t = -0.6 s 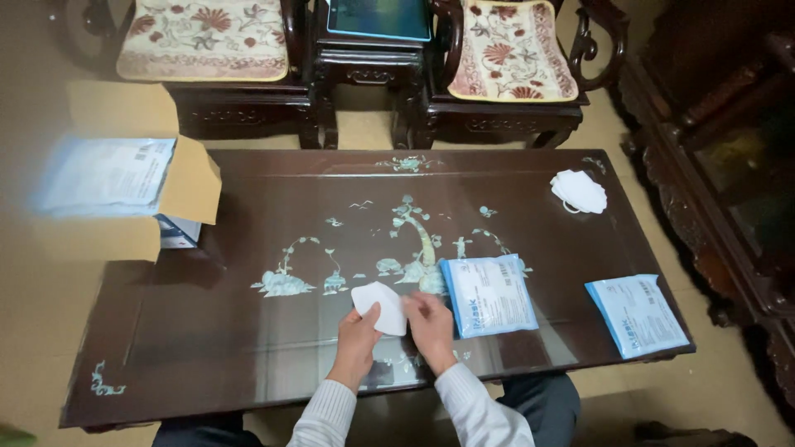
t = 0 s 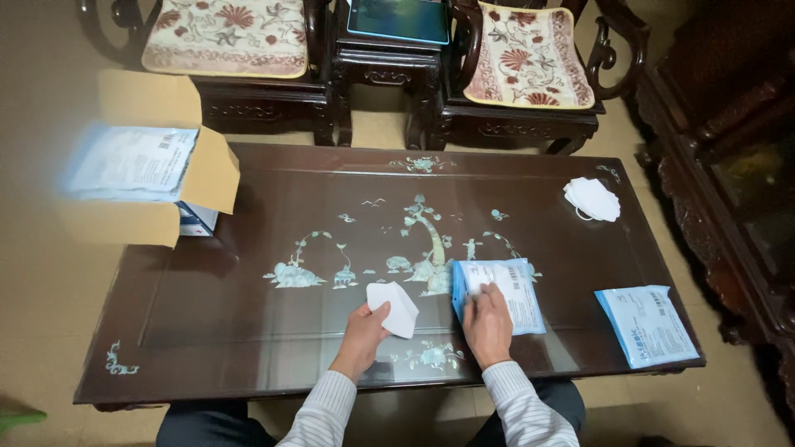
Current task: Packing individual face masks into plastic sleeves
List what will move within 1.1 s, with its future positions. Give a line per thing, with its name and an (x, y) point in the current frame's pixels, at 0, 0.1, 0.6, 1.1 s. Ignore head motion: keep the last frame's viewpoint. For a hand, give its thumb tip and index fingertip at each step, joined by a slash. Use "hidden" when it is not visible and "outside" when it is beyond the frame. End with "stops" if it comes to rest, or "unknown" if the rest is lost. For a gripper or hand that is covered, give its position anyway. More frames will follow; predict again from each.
blue and white plastic sleeve: (499, 296) (491, 297) (445, 306) (425, 313)
left hand: (388, 304)/(393, 302) (398, 309)/(403, 304) (408, 316)/(401, 328) (401, 297)/(417, 301)
right hand: (469, 299)/(474, 299) (468, 301)/(473, 301) (423, 313)/(426, 316) (435, 306)/(443, 277)

